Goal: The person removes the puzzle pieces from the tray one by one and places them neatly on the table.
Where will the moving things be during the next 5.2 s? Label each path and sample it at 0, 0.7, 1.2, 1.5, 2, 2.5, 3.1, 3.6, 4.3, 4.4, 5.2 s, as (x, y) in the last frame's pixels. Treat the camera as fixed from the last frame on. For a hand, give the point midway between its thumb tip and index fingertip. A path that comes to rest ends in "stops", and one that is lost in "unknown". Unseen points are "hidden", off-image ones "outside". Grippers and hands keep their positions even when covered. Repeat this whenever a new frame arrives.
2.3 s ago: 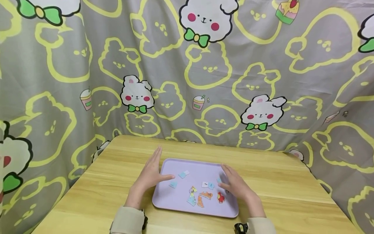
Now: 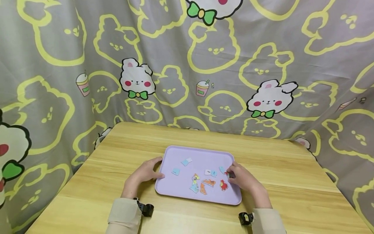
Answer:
light blue puzzle piece with red and dark details: (224, 171) (225, 171) (225, 172) (224, 168) (225, 164) (230, 161) (235, 161) (241, 162) (243, 164) stops
right hand: (228, 179) (229, 179) (229, 178) (228, 175) (228, 171) (232, 168) (238, 167) (243, 168) (246, 170) (245, 170) (245, 173)

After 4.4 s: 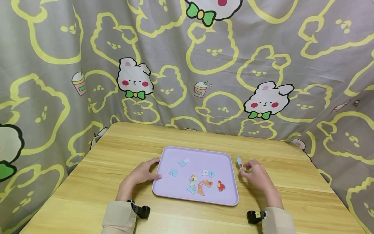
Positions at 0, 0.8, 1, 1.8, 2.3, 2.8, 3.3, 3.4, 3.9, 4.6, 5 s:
right hand: (243, 171) (243, 174) (242, 174) (243, 176) (241, 173) (236, 174) (230, 178) (229, 179) (223, 186) (222, 189) (221, 189)

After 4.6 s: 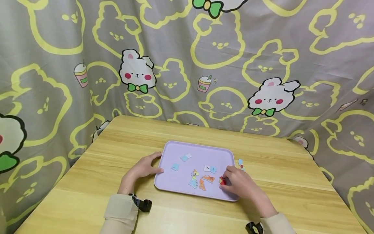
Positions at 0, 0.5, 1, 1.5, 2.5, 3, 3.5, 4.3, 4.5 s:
red and yellow puzzle piece: (223, 181) (222, 181) (221, 181) (220, 176) (228, 172) (236, 170) (241, 169) (250, 168) (252, 168)
right hand: (223, 185) (223, 185) (222, 185) (222, 181) (229, 176) (237, 173) (242, 172) (251, 171) (253, 171)

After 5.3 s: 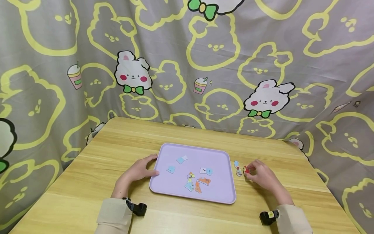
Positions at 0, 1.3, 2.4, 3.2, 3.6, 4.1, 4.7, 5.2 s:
right hand: (248, 173) (247, 172) (222, 175) (207, 182) (204, 183) (204, 183) (204, 182) (205, 178)

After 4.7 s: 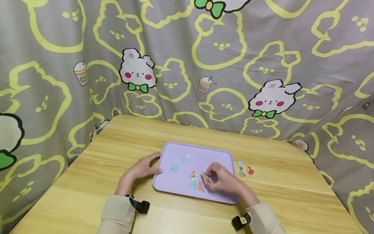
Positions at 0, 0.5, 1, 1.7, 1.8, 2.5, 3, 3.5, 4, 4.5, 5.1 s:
orange triangular puzzle piece: (206, 178) (207, 174) (214, 172) (229, 170) (231, 170) (242, 169) (250, 170) (256, 171) (262, 172) stops
right hand: (207, 181) (208, 177) (214, 176) (230, 173) (231, 173) (243, 173) (251, 173) (257, 173) (262, 174) stops

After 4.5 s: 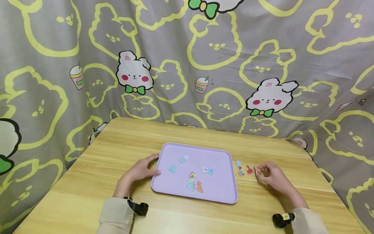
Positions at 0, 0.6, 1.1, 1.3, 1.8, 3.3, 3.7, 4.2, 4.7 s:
right hand: (260, 174) (259, 174) (259, 173) (258, 173) (251, 173) (201, 179) (196, 182) (192, 184) (192, 184)

